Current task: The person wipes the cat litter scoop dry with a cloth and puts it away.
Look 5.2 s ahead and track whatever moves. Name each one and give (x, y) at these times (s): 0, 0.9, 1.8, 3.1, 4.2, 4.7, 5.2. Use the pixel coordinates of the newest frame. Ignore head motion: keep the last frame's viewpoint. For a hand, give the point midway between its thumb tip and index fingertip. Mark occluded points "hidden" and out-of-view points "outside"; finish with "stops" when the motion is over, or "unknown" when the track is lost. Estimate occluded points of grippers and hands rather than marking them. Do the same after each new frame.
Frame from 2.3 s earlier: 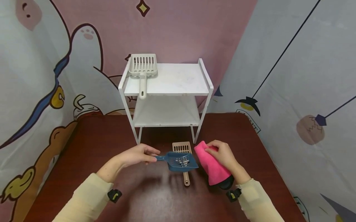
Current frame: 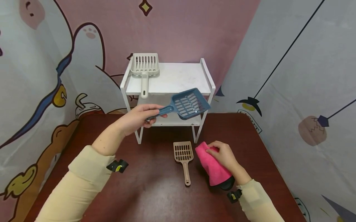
blue litter scoop: (185, 105) (181, 90) (177, 84) (177, 77) (171, 74) stops
left hand: (167, 110) (167, 99) (170, 99) (181, 98) (179, 91) (180, 92) (182, 93)

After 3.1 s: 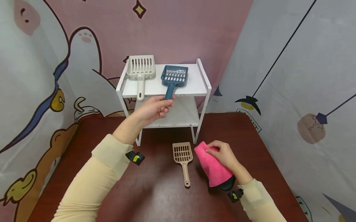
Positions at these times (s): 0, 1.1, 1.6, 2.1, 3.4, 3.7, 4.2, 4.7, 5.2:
blue litter scoop: (174, 78) (167, 75) stops
left hand: (177, 99) (175, 93) (176, 94) (178, 94) (177, 160) (179, 165) (186, 171) (185, 170) (172, 162)

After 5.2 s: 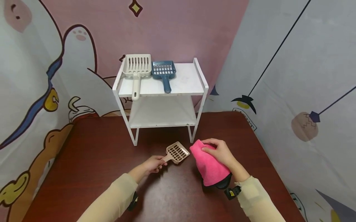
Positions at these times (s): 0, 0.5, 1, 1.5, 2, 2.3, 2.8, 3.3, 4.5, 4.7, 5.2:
peach litter scoop: (176, 154) (175, 155) (177, 157) (176, 153) (179, 158) (180, 158) (182, 163) (182, 160) (175, 148) (174, 149) (176, 151)
pink cloth: (210, 164) (210, 163) (201, 162) (196, 170) (202, 171) (208, 169) (200, 160) (199, 163) (210, 156) (210, 156) (200, 158)
left hand: (170, 161) (163, 159) (167, 159) (171, 159) (171, 159) (168, 159) (170, 162) (173, 158) (166, 149) (165, 149) (169, 155)
right hand: (205, 146) (206, 145) (193, 145) (186, 157) (191, 159) (199, 154) (191, 146) (191, 149) (205, 140) (205, 139) (194, 142)

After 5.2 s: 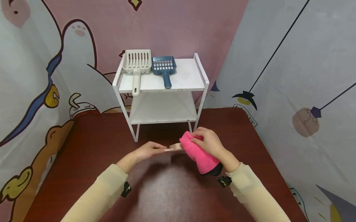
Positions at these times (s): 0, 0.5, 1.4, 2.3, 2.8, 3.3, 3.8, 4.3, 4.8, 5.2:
peach litter scoop: (176, 147) (177, 145) (178, 148) (179, 158) (181, 158) (182, 143) (186, 137) (195, 117) (198, 101) (198, 87)
pink cloth: (200, 154) (207, 156) (200, 160) (204, 151) (210, 159) (218, 157) stops
left hand: (170, 151) (167, 149) (170, 150) (169, 156) (170, 154) (166, 148) (172, 144) (179, 133) (185, 119) (191, 104)
right hand: (195, 138) (202, 140) (194, 142) (200, 135) (205, 141) (212, 139) stops

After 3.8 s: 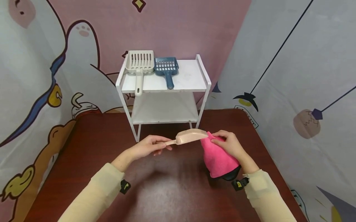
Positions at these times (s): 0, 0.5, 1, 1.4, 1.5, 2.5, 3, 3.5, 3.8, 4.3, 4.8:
peach litter scoop: (187, 137) (197, 118) (200, 101) (200, 88) (200, 85) (193, 73) (191, 73) (191, 72) (192, 72) (191, 69) (191, 69)
left hand: (174, 144) (181, 134) (187, 119) (193, 105) (195, 102) (199, 87) (199, 89) (203, 85) stops

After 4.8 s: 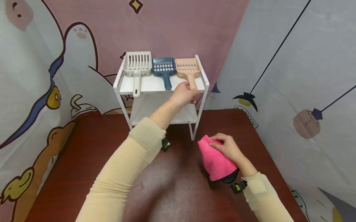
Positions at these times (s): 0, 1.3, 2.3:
left hand: (201, 88) (196, 94) (171, 126)

